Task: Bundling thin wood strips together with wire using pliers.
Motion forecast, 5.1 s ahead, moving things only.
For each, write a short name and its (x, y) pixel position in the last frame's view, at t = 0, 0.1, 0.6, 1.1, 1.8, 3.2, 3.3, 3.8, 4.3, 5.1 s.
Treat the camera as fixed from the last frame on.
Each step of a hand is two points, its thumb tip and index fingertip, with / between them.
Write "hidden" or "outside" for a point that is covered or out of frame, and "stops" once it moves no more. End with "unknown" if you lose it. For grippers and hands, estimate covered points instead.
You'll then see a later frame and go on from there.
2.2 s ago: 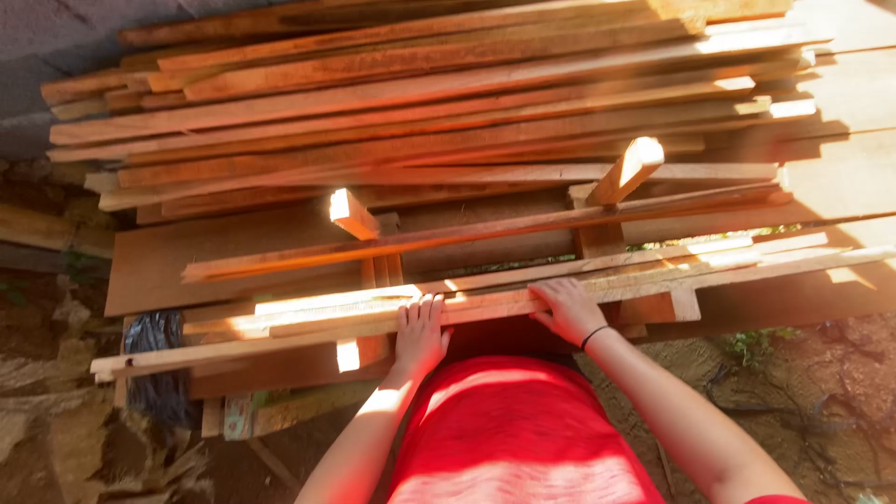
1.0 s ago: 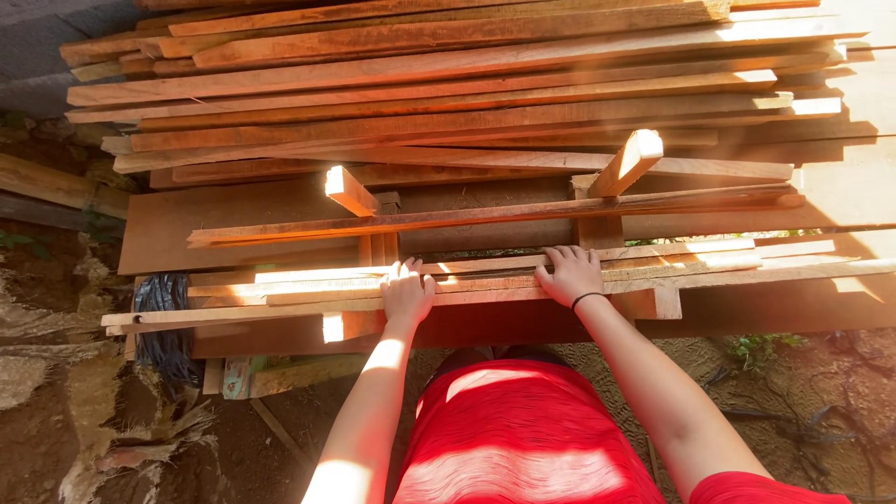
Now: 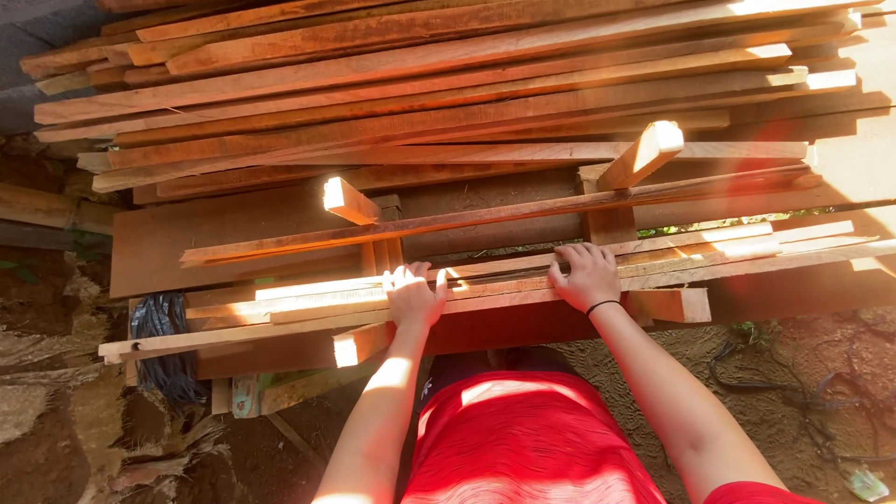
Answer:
thin reddish-brown wood strip: (497, 217) (497, 217) (497, 217) (497, 217) (504, 227) (507, 245) (507, 245) (509, 245) (514, 246) (509, 252)
left hand: (445, 275)/(430, 265) (446, 277)/(431, 267) (442, 282)/(430, 268) (436, 279)/(425, 259) (445, 247)/(437, 231) (450, 248)/(440, 245) (446, 247)/(431, 241) (444, 257)/(437, 245) (454, 249)/(439, 247) (446, 256)/(436, 250)
right hand: (554, 263)/(557, 249) (554, 263)/(557, 249) (555, 262)/(556, 248) (553, 257)/(557, 236) (534, 228)/(538, 214) (529, 232)/(537, 227) (529, 232)/(537, 227) (531, 241)/(538, 227) (528, 237)/(539, 231) (535, 241)/(540, 235)

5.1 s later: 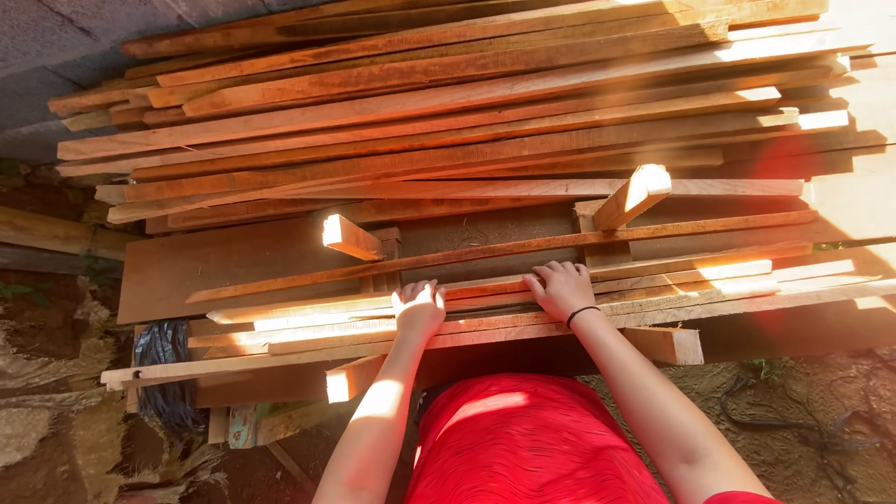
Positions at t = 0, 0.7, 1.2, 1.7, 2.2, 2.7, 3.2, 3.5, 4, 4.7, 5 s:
thin reddish-brown wood strip: (507, 284) (513, 286) (523, 296) (521, 303) (520, 306) stops
orange-brown wood strip: (504, 249) (504, 249) (504, 249) (504, 249) (504, 249) (504, 249) (504, 249) (504, 249) (515, 251) (518, 271) (518, 281)
left hand: (443, 289)/(434, 282) (446, 299)/(439, 287) (443, 314)/(436, 288) (442, 316)/(438, 306) (466, 351)/(437, 316) (462, 353)/(438, 312) (461, 354)/(437, 316) (462, 353)/(437, 314) (463, 352)/(438, 312) stops
right hand: (529, 278)/(535, 271) (535, 292)/(534, 278) (536, 300)/(536, 288) (539, 306)/(539, 293) (529, 347)/(532, 301) (527, 346)/(534, 300) (524, 345)/(536, 305) (525, 345)/(536, 303) (495, 256)/(501, 234) (499, 272)/(507, 261) (495, 275)/(507, 279)

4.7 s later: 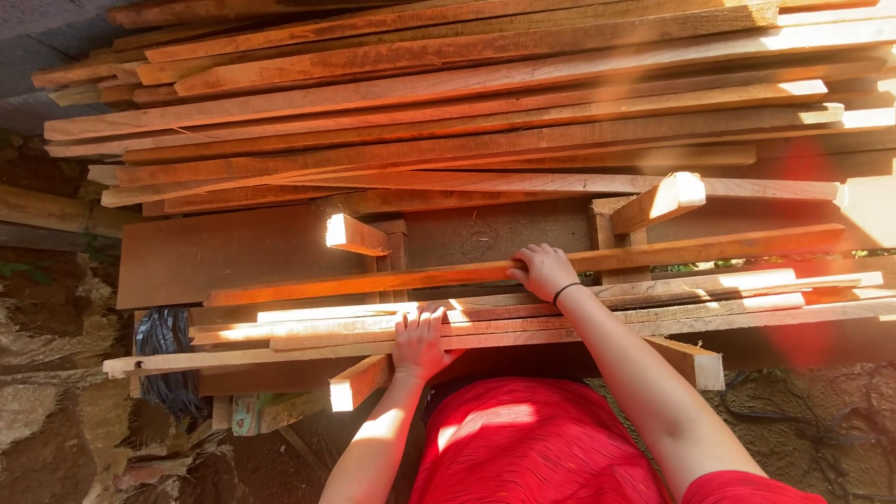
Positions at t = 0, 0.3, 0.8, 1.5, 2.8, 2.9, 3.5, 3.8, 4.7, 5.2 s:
orange-brown wood strip: (526, 267) (526, 279) (523, 286) (533, 287) (524, 291) (524, 291) (530, 290) (539, 285) (532, 298) (533, 299)
left hand: (464, 347)/(443, 307) (463, 346)/(441, 308) (465, 349)/(442, 307) (474, 355)/(446, 306) (461, 306)/(454, 291) (459, 307)/(451, 293) (458, 294)/(454, 287) (462, 300)/(452, 291) (483, 332)/(466, 292) (477, 314)/(463, 299)
right hand: (508, 273)/(517, 260) (505, 276)/(516, 279) (509, 281)/(514, 286) (510, 297)/(509, 281) (521, 300)/(519, 284) (522, 297)/(520, 284) (515, 291)/(522, 283) (515, 298)/(524, 281) (518, 330)/(524, 294) (511, 348)/(521, 294)

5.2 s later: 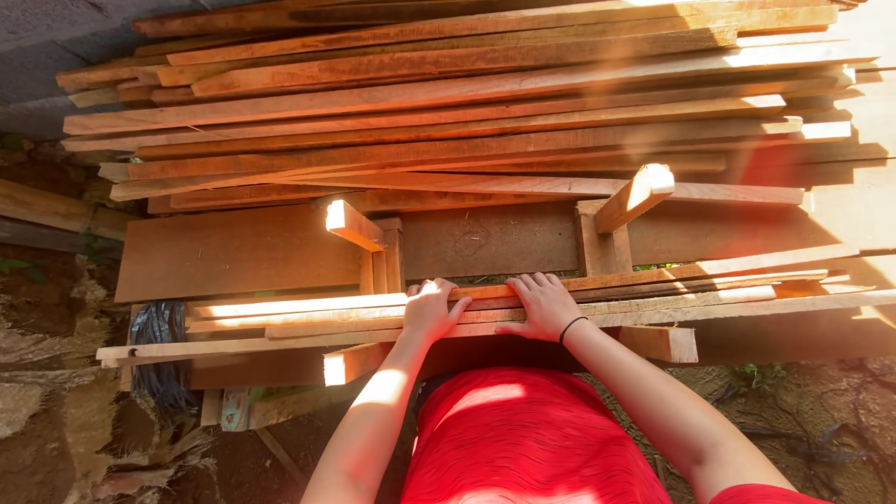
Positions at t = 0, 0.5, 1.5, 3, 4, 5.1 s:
long pale wood strip with dark knot: (497, 328) (497, 328) (497, 329) (475, 324) (484, 276) (500, 284)
short pale wood strip: (515, 315) (515, 315) (516, 317) (503, 310) (516, 260) (514, 270)
thin reddish-brown wood strip: hidden hidden (512, 303) (500, 298) (511, 249) (514, 257)
orange-brown wood strip: (521, 288) (524, 290) (520, 290) (505, 286) (521, 237) (523, 243)
left hand: (467, 302)/(454, 289) (473, 302)/(453, 289) (421, 351)/(440, 359) (390, 324)/(411, 309) (422, 288)/(449, 273) (459, 301)/(448, 279)
right hand: (499, 332)/(509, 282) (517, 353)/(519, 275) (548, 341)/(537, 280) (550, 328)/(535, 272) (558, 275)/(539, 216) (522, 302)/(527, 269)

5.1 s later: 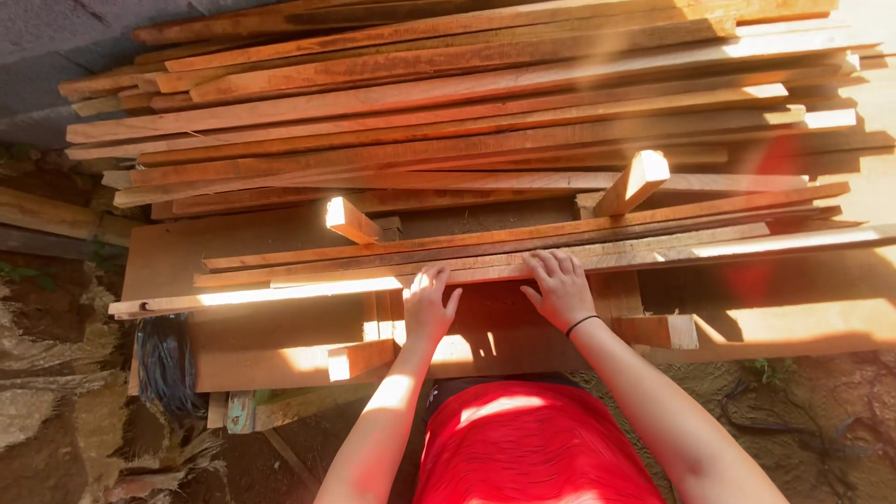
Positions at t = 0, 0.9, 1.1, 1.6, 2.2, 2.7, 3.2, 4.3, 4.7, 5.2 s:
long pale wood strip with dark knot: (501, 273) (511, 325) stops
long pale wood strip: (501, 266) (508, 276) (508, 276) (508, 276) (508, 276) (508, 276) (505, 276) (506, 288) (506, 301) (507, 312)
left hand: (460, 291)/(449, 269) (464, 341)/(462, 327) (466, 340)/(462, 327) (467, 334)/(455, 315) (461, 337)/(459, 328) (468, 334)/(463, 323) (463, 302)/(450, 279) (449, 299)/(443, 284) (456, 306)/(437, 312) (455, 322)/(443, 314)
right hand: (524, 290)/(528, 257) (537, 330)/(536, 317) (536, 332)/(533, 317) (534, 326)/(544, 302) (547, 326)/(545, 312) (535, 335)/(539, 308) (528, 288)/(534, 269) (539, 295)/(539, 282) (525, 308)/(542, 298) (531, 334)/(543, 301)

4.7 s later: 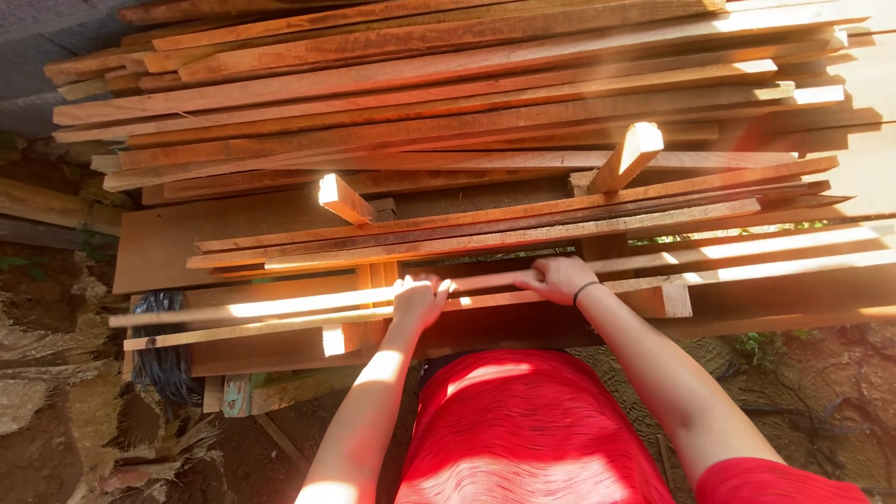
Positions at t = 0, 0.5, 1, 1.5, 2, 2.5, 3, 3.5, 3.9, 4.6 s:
short pale wood strip: (512, 237) (512, 237) (511, 238) (508, 252) (515, 260) (515, 260) (518, 259) (520, 269) stops
left hand: (452, 283)/(433, 291) (450, 298)/(440, 292) (448, 258)/(435, 249) (440, 270)/(436, 253) (451, 274)/(442, 259) (451, 275)/(438, 267) (448, 273)/(442, 257) (459, 289)/(443, 276) (468, 305)/(446, 275) (465, 311)/(443, 270)
right hand: (520, 282)/(536, 275) (526, 309)/(538, 278) (526, 252)/(530, 223) (532, 257)/(532, 242) (533, 261)/(538, 250) (532, 264)/(540, 250) (532, 264)/(539, 249) (525, 288)/(542, 260) (538, 304)/(546, 260) (531, 301)/(542, 252)

